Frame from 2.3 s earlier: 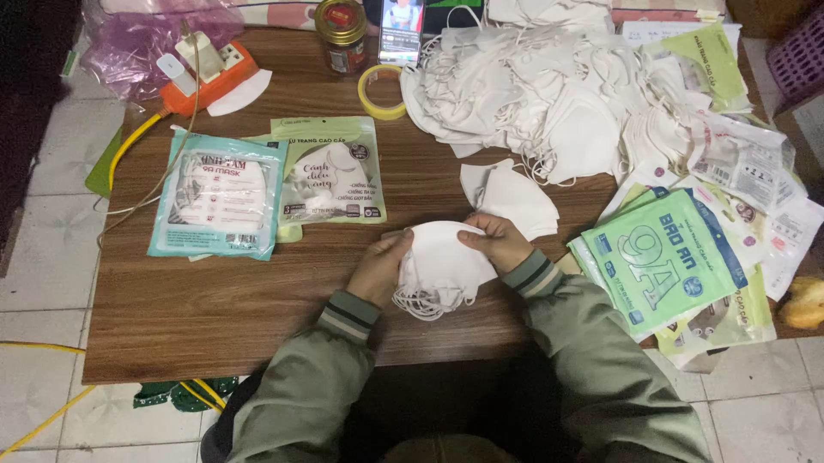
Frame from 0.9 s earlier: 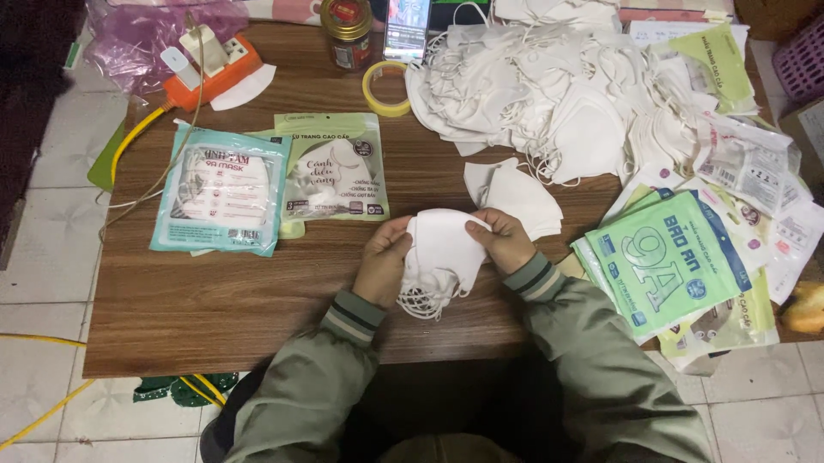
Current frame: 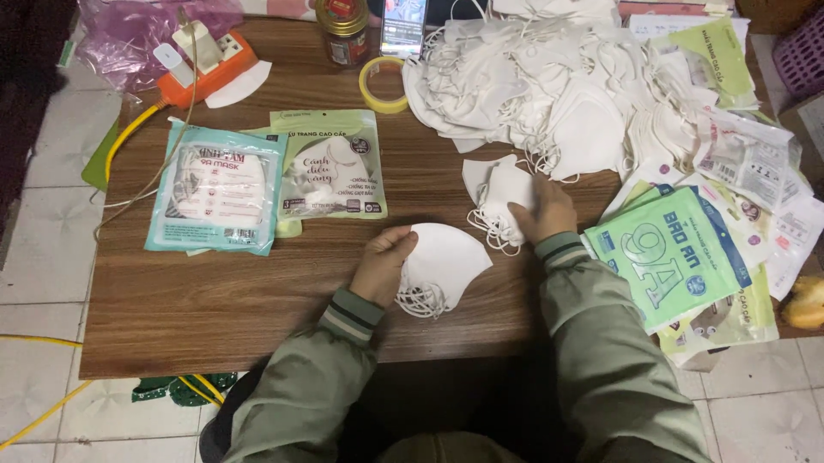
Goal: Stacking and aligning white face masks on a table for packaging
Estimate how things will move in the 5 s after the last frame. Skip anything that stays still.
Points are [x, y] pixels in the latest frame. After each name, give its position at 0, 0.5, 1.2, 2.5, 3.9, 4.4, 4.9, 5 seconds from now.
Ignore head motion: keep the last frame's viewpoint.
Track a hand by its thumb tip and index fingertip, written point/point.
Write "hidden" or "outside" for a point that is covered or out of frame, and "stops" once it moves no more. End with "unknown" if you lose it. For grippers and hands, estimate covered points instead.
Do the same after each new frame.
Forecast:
white folded face mask: [509, 199] [510, 201] [509, 202] [441, 251] [476, 238] [443, 259] hidden hidden
right hand: [509, 204]/[535, 176] [516, 198]/[538, 182] [521, 199]/[533, 197] [459, 219]/[465, 210] [492, 211]/[495, 202] [452, 237]/[453, 229] [514, 201]/[538, 171] [514, 203]/[539, 173]

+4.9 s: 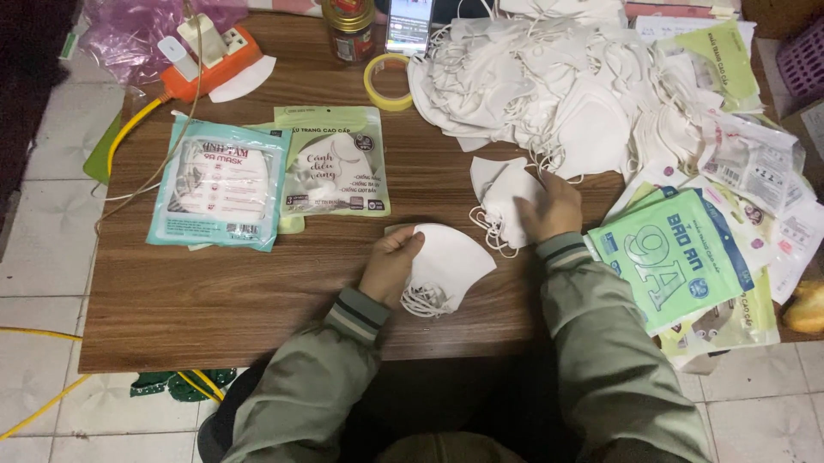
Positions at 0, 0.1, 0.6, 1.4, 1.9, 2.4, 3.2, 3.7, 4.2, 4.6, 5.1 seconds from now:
white folded face mask: [511, 202] [511, 202] [506, 200] [455, 260] hidden hidden hidden hidden hidden hidden hidden
white folded face mask: hidden hidden hidden [519, 202] [519, 202] [512, 204] [455, 257] [457, 263] hidden hidden hidden
white folded face mask: hidden hidden hidden hidden hidden hidden [524, 204] [524, 204] [524, 204] [513, 208] [477, 259]
left hand: [427, 233]/[432, 228] [427, 234]/[432, 227] [423, 232]/[426, 227] [430, 234]/[435, 231] [425, 232]/[432, 231] [427, 232]/[433, 229] [420, 228]/[427, 227] [432, 243]/[431, 228] [429, 255]/[442, 239] [430, 251]/[441, 235] [428, 229]/[438, 232]
right hand: [518, 202]/[543, 172] [518, 204]/[544, 173] [529, 182]/[536, 175] [455, 236]/[455, 229] [520, 203]/[545, 176] [522, 206]/[539, 188] [459, 243]/[462, 238] [459, 231]/[463, 219] [516, 210]/[540, 180] [531, 195]/[538, 181] [477, 227]/[480, 215]

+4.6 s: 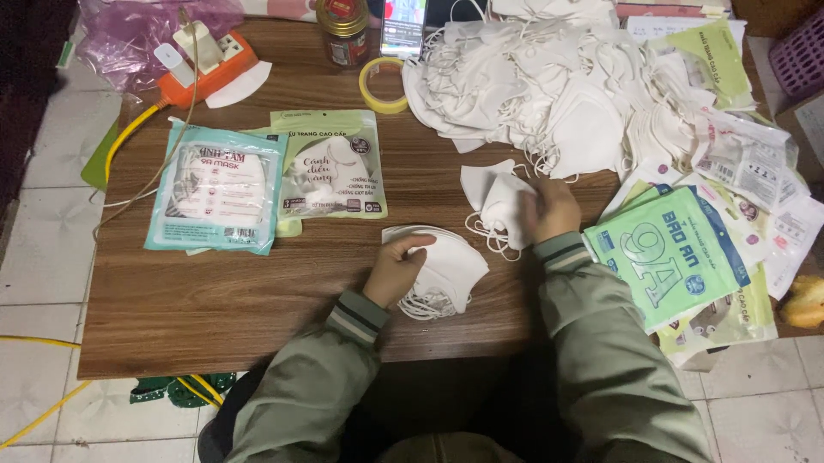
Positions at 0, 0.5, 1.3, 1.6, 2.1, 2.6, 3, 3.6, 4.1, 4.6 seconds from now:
white folded face mask: [506, 210] [470, 261] [464, 246] [462, 256] [450, 264] hidden hidden hidden hidden hidden
white folded face mask: hidden hidden hidden hidden [514, 210] [514, 210] [506, 213] [462, 269] [461, 260] [495, 228]
left hand: [425, 254]/[436, 237] [423, 231]/[433, 235] [418, 235]/[427, 236] [426, 233]/[434, 226] [424, 234]/[436, 233] [421, 236]/[432, 236] [420, 235]/[430, 236] [426, 234]/[436, 236] [424, 232]/[436, 234] [403, 227]/[416, 230]
right hand: [524, 197]/[531, 183] [471, 229]/[474, 217] [480, 210]/[483, 203] [470, 223]/[473, 215] [452, 232]/[454, 223] [506, 209]/[523, 186] [523, 202]/[531, 186] [464, 245]/[465, 233] [466, 226]/[462, 207] [511, 198]/[515, 195]

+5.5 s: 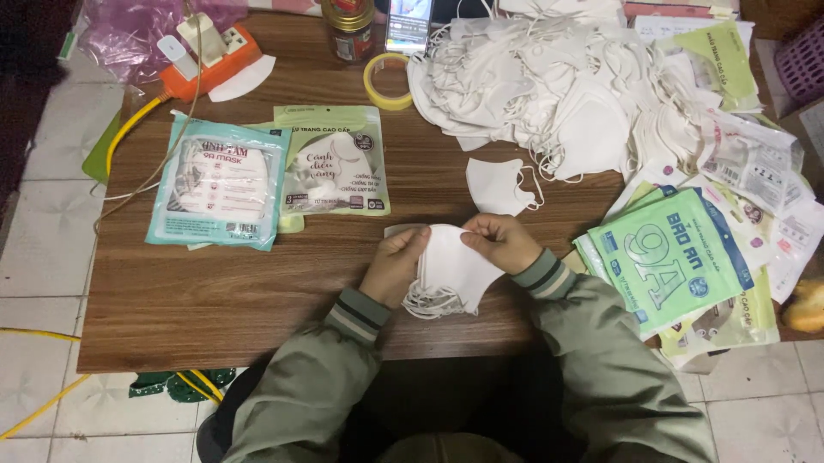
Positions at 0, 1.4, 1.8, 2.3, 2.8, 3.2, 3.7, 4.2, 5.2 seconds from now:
white folded face mask: [497, 185] [504, 208] [458, 252] [456, 255] hidden hidden hidden hidden hidden
small bunch of white face masks: [591, 131] [591, 131] [591, 131] [591, 131] [574, 126] [563, 152] [517, 218] [513, 220] [514, 191]
left hand: [426, 232]/[437, 235] [430, 236]/[435, 234] [419, 228]/[425, 224] [434, 239]/[435, 231] [437, 240]/[439, 233] [441, 235]/[444, 229] [438, 238]/[441, 229] [434, 247]/[444, 227] [427, 219]/[444, 224]
right hand: [461, 239]/[460, 238] [502, 204]/[516, 192] [460, 248]/[459, 226] [457, 241]/[464, 217] [571, 134]/[617, 84] [562, 151]/[576, 138] [518, 214]/[528, 189] [523, 215]/[535, 193] [474, 230]/[472, 212]

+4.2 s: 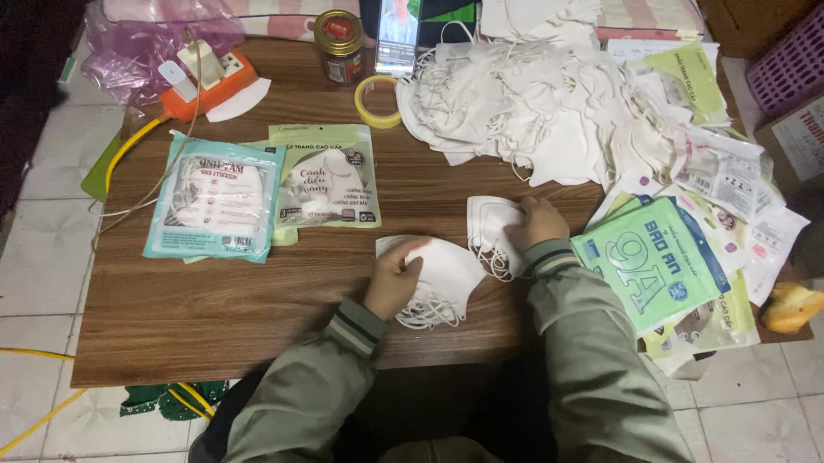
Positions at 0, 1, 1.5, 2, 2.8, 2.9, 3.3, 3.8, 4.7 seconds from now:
small bunch of white face masks: [497, 233] [495, 205] [495, 205] [495, 205] [495, 205] [495, 205] [495, 205] [489, 213] [493, 197]
white folded face mask: hidden [458, 269] [442, 268] [439, 269] [448, 270] [457, 267] [448, 265] [443, 268] [424, 239]
left hand: [420, 260]/[429, 240] [412, 233]/[429, 238] [414, 246]/[420, 246] [416, 250]/[423, 251] [407, 252]/[416, 233] [406, 253]/[416, 238] [408, 235]/[420, 241] [412, 250]/[414, 242] [388, 227]/[401, 221]
right hand: [507, 228]/[518, 207] [458, 243]/[456, 226] [438, 254]/[442, 230] [441, 255]/[440, 235] [466, 256]/[468, 240] [477, 245]/[477, 233] [468, 244]/[466, 232] [498, 216]/[517, 198] [504, 199]/[513, 188]

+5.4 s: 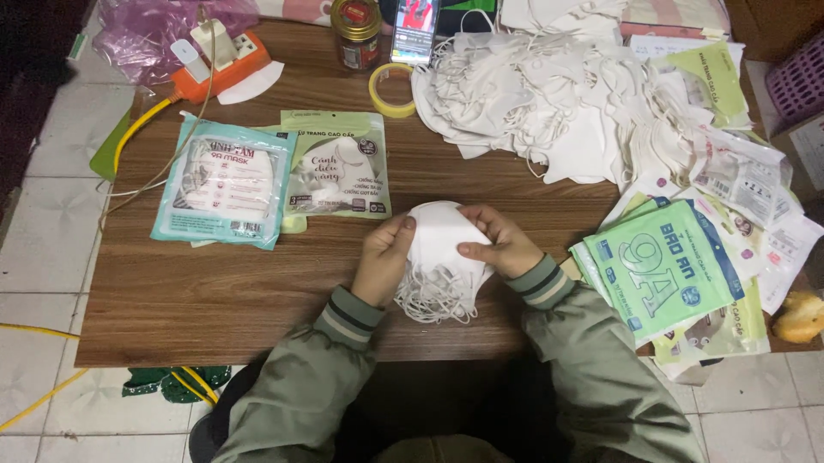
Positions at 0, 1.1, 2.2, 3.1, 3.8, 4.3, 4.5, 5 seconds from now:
thick stack of white face masks: [442, 273] [442, 273] [518, 177] [531, 170] stops
small bunch of white face masks: [447, 237] [447, 235] [411, 221] [424, 242] [436, 261] [438, 257] [439, 256] [424, 243]
white folded face mask: hidden hidden hidden [556, 187] [556, 187] [548, 189] [547, 188] [498, 222]
left hand: [409, 219]/[425, 212] [419, 218]/[426, 209] [379, 200]/[386, 193] [412, 221]/[419, 214] [432, 239]/[436, 227] [424, 233]/[427, 223] [424, 234]/[427, 223] [407, 225]/[411, 216]
right hand: [458, 248]/[454, 214] [478, 213]/[484, 207] [521, 192]/[547, 148] [458, 245]/[462, 246] [441, 247]/[445, 242] [538, 198]/[571, 171] [538, 199]/[569, 178] [505, 203]/[517, 190]

